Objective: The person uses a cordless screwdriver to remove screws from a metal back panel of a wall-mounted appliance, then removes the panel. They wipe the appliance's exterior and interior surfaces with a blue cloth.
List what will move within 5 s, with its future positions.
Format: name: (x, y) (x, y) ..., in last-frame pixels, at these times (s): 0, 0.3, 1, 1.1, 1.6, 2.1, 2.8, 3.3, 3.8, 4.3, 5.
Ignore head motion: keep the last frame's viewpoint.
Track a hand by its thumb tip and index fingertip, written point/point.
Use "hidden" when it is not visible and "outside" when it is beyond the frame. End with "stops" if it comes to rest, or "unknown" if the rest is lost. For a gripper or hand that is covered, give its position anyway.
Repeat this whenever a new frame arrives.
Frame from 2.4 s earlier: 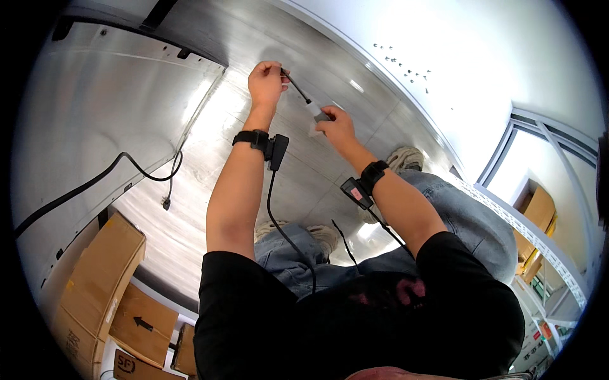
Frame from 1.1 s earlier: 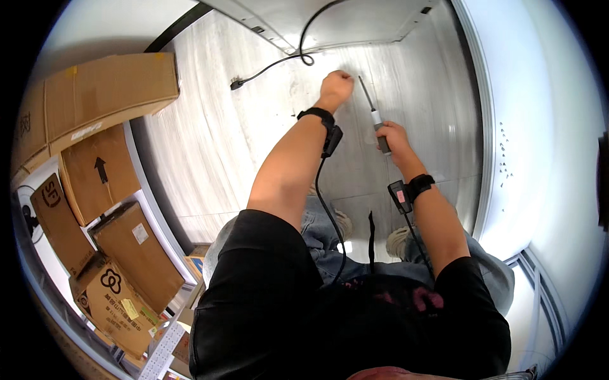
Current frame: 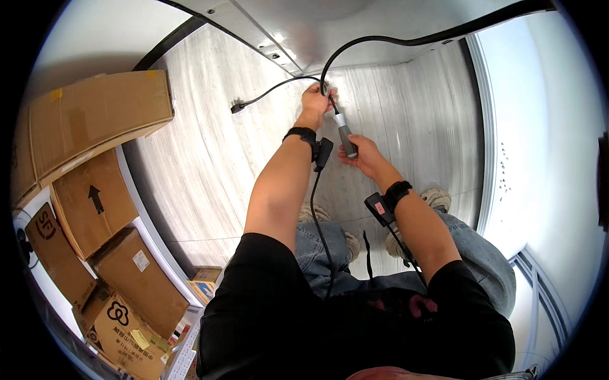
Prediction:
left hand: (327, 88)/(330, 86) (324, 87)/(325, 85) (327, 82)/(321, 75) (326, 81)/(322, 75) (328, 81)/(321, 75) (329, 82)/(321, 75) (331, 94)/(321, 78) (335, 93)/(330, 86) (333, 91)/(325, 79) (334, 93)/(325, 83) (336, 88)/(328, 87)
right hand: (350, 135)/(344, 139) (346, 133)/(340, 137) (351, 126)/(344, 133) (351, 125)/(343, 132) (353, 126)/(344, 134) (348, 127)/(341, 134) (329, 135)/(339, 129) (330, 139)/(334, 132) (330, 138)/(333, 134) (330, 139)/(334, 131) (336, 138)/(339, 126)

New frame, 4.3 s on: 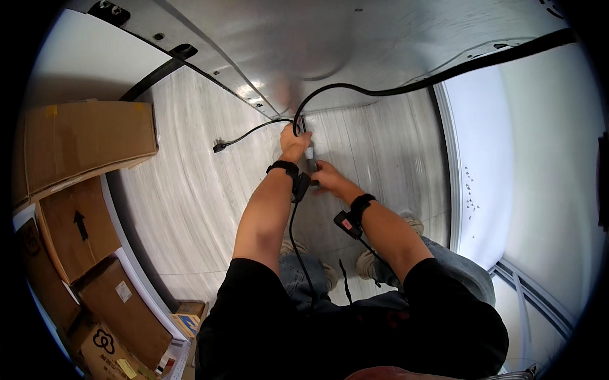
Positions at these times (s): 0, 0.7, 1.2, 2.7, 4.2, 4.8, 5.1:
left hand: (308, 133)/(300, 123) (310, 128)/(303, 127) (308, 127)/(300, 123) (308, 124)/(302, 125) (303, 118)/(300, 124) (300, 118)/(298, 122) (297, 117)/(295, 126)
right hand: (305, 176)/(308, 169) (310, 176)/(313, 165) (309, 175)/(313, 168) (317, 162)/(317, 163) (313, 168)/(327, 156) (318, 170)/(329, 158) (321, 170)/(330, 159)

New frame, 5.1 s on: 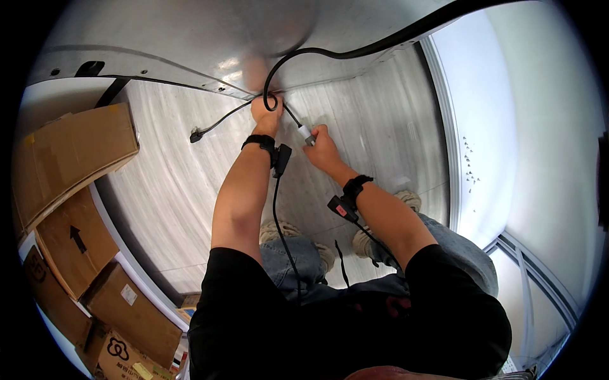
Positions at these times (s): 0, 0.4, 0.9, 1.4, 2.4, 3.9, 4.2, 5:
gray cordless screwdriver: (306, 134) (346, 133) (415, 61) (408, 58) (402, 58) (397, 64) (431, 48) (535, 9)
vented metal back panel: (262, 33) (262, 33) (276, 19) (260, 39) outside outside outside hidden
left hand: (277, 94)/(277, 103) (273, 94)/(272, 101) (272, 94)/(272, 99) (274, 97)/(276, 103) (152, 91)/(159, 93) (183, 79)/(188, 78) stops
right hand: (307, 147)/(315, 135) (334, 137)/(341, 139) (399, 50)/(400, 47) (395, 45)/(397, 47) (384, 46)/(388, 51) (379, 57)/(381, 58) (417, 33)/(418, 26) unknown

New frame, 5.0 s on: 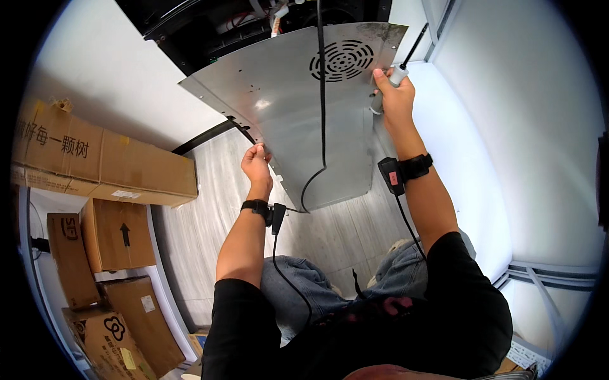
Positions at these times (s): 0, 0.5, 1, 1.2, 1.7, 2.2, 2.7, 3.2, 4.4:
gray cordless screwdriver: (396, 78) (429, 77) (477, 90) (491, 96) (521, 99) (526, 113) (537, 132) (530, 161) (495, 222)
vented metal back panel: (306, 112) (339, 109) (388, 108) (400, 112) (420, 114) (426, 114) (441, 118) (452, 131) (458, 154)
left hand: (259, 145)/(262, 145) (286, 142)/(290, 142) (323, 146)/(324, 154) (360, 161)/(364, 165) (342, 159)/(346, 166) (356, 180)/(356, 189) (380, 164)/(384, 169) (362, 125)/(368, 125) (375, 85)/(376, 89)
right hand: (377, 69)/(382, 75) (410, 66)/(412, 72) (463, 73)/(463, 82) (480, 79)/(479, 88) (515, 81)/(511, 81) (531, 101)/(528, 93) (546, 119)/(540, 116) (540, 150)/(535, 146) (490, 209)/(494, 210)

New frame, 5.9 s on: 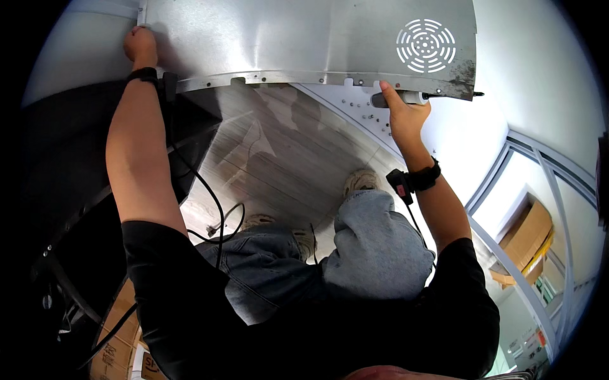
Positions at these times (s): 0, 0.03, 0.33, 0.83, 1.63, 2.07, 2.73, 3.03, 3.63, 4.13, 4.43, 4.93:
gray cordless screwdriver: (407, 98) (406, 98) (406, 98) (426, 115) (440, 110) (445, 110) (439, 115) (435, 117) (434, 119) (470, 154) (472, 146) (459, 145)
vented metal back panel: (309, 33) (307, 34) (306, 35) (313, 32) (309, 27) (311, 23) (309, 20) (308, 17) (309, 21) (290, 17) stops
left hand: (137, 32)/(144, 31) (135, 34)/(143, 32) (138, 29)/(145, 29) (144, 26)/(151, 26) (172, 37)/(180, 35) (227, 78)/(230, 74) (213, 63)/(218, 63) (210, 58)/(214, 58) (249, 66)/(257, 65) (386, 139)/(387, 137) (416, 140)/(416, 138) (416, 138)/(417, 137)
right hand: (381, 84)/(391, 82) (380, 84)/(390, 82) (383, 82)/(392, 81) (404, 101)/(410, 98) (422, 93)/(425, 94) (425, 92)/(429, 94) (418, 100)/(424, 102) (416, 102)/(420, 101) (418, 108)/(418, 101) (464, 140)/(464, 132) (466, 135)/(465, 129) (453, 137)/(452, 131)

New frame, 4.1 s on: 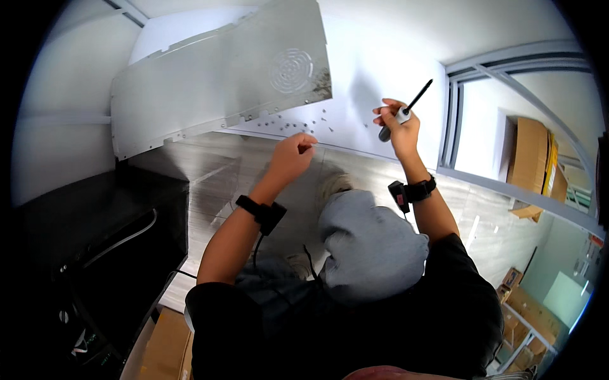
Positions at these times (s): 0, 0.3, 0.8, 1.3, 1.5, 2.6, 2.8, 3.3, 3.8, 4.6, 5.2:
gray cordless screwdriver: (401, 117) (403, 108) (395, 114) (399, 109) (387, 111) (382, 129) (382, 129) (382, 129) (382, 129) hidden hidden
left hand: (313, 146)/(314, 145) (343, 134)/(343, 132) (350, 131)/(350, 129) (348, 131)/(348, 127) (349, 129)/(348, 124) (320, 140)/(319, 138) (255, 129)/(255, 121) (58, 250)/(54, 233) unknown
right hand: (384, 108)/(383, 101) (389, 103)/(388, 97) (383, 111)/(381, 106) (387, 107)/(388, 102) (382, 111)/(386, 110) (371, 80)/(373, 76) (269, 66)/(264, 60) unknown

